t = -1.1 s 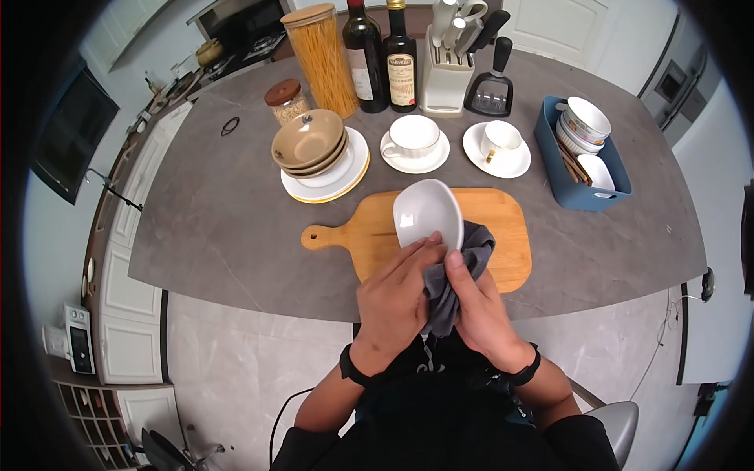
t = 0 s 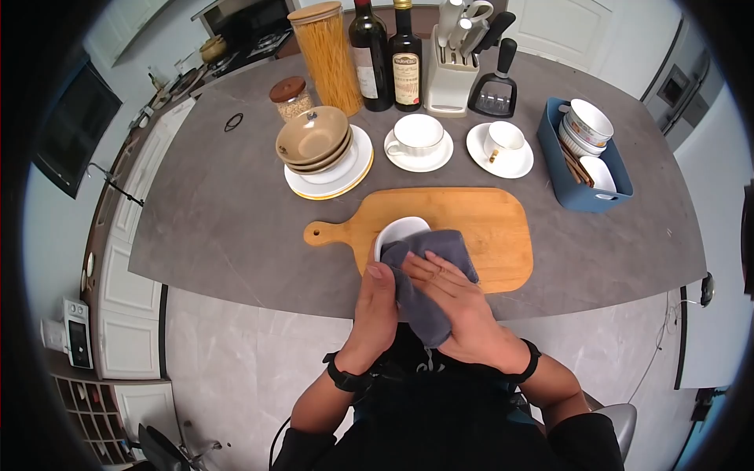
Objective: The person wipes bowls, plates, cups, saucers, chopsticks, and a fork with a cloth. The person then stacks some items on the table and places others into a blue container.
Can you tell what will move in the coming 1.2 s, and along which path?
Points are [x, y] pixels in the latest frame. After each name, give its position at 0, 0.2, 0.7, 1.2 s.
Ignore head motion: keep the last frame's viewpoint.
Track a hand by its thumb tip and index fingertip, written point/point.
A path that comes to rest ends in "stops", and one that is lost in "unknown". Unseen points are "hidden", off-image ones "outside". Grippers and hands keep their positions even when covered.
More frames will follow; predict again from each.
white squarish bowl: [401, 239] [403, 251] [399, 257] [547, 223]
dark gray cloth: [430, 277] [451, 286] [466, 244] [487, 245]
left hand: [363, 262]/[398, 240] [383, 266]/[387, 231] [350, 261]/[390, 243] [445, 310]/[447, 233]
right hand: [422, 321]/[403, 274] [452, 293]/[447, 271] [453, 300]/[453, 245] [576, 218]/[568, 213]

